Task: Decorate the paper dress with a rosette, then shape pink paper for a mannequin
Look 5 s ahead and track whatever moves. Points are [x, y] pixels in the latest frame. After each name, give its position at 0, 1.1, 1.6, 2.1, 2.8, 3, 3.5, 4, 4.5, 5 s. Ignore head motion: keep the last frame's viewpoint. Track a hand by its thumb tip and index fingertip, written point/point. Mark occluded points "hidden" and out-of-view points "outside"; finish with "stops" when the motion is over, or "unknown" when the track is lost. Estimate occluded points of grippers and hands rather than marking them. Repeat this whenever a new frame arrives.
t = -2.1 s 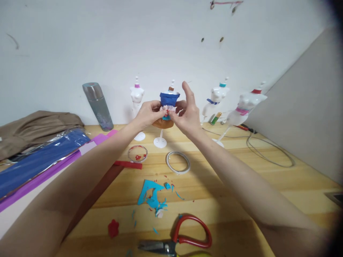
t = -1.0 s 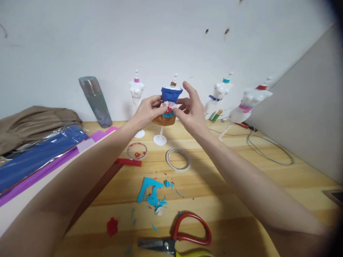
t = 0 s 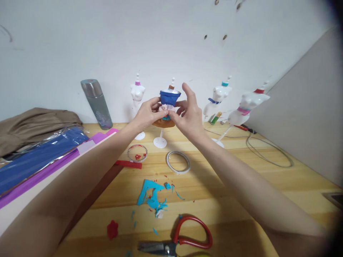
right hand: [167, 111]/[177, 87] [172, 107]/[165, 105] [171, 104]/[169, 107] [167, 105]/[166, 107] [175, 107]/[175, 108] [183, 105]/[181, 104] [176, 109]/[178, 111] [174, 108]/[179, 112] [178, 113]/[181, 117] [174, 119]/[175, 121]

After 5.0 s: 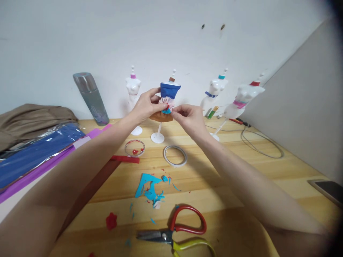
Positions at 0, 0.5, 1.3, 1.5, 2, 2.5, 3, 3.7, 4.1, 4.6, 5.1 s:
right hand: [171, 113]/[171, 116] [174, 103]/[176, 106] [168, 99]/[168, 103] [172, 99]/[170, 102] [169, 102]/[163, 101] [172, 101]/[171, 105] [171, 102]/[170, 105] [180, 97]/[179, 101] [176, 103]/[178, 106] [172, 95]/[175, 101] [183, 98]/[179, 103]

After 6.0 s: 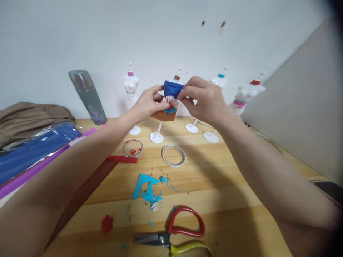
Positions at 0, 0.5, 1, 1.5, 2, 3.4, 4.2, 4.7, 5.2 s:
mini mannequin in blue and brown paper dress: [169, 102] [168, 101] [169, 101] [169, 101] [168, 102] [164, 102] [162, 106] stops
pink, blue and red paper rosette: [170, 104] [169, 105] [170, 106] [171, 105] [169, 105] [164, 107] stops
left hand: [169, 106]/[171, 90] [170, 106]/[172, 91] [170, 106]/[172, 94] [171, 107]/[173, 93] [171, 105]/[171, 91] [162, 91]/[163, 99] [139, 133]/[133, 138] [129, 201]/[101, 221] [99, 175]/[85, 195]
right hand: [180, 97]/[177, 104] [177, 101]/[176, 106] [175, 99]/[175, 102] [177, 94]/[175, 96] [180, 104]/[181, 97] [169, 106]/[170, 102] [173, 149]/[170, 150] [171, 164]/[167, 165] [186, 160]/[187, 169]

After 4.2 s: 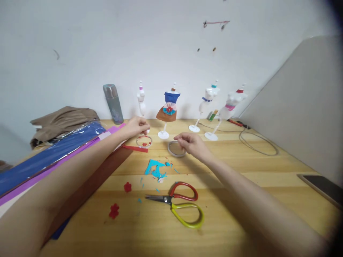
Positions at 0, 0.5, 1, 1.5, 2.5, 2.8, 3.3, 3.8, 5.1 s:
mini mannequin in blue and brown paper dress: [169, 108] [169, 108] [169, 108] [169, 108] [169, 108] [169, 108] [171, 101] hidden [170, 99]
pink, blue and red paper rosette: [169, 109] [169, 109] [169, 109] [169, 109] [169, 109] [170, 108] [172, 102] hidden [170, 99]
left hand: [151, 127]/[147, 131] [148, 159]/[132, 170] [125, 153]/[116, 165] [118, 148]/[113, 162] [126, 156]/[122, 167] [128, 156]/[123, 167] [130, 158]/[121, 168] [130, 160]/[122, 170] [130, 157]/[124, 168]
right hand: [176, 139]/[175, 141] [174, 149]/[172, 152] [186, 148]/[188, 157] [190, 148]/[192, 158] [184, 139]/[182, 136] [164, 132]/[166, 129] [161, 121]/[164, 119] unknown

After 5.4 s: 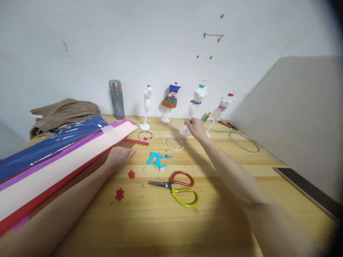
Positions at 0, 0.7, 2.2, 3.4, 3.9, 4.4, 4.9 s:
white mini mannequin with teal collar: [197, 101] hidden [186, 100] stops
white mini mannequin with purple collar: [147, 99] [147, 99] [158, 103] stops
turquoise paper offcut: [155, 158] [155, 158] [155, 158] [159, 167] [165, 165] stops
left hand: [134, 151]/[128, 160] [134, 151]/[128, 161] [132, 147]/[134, 144] [126, 144]/[128, 144] stops

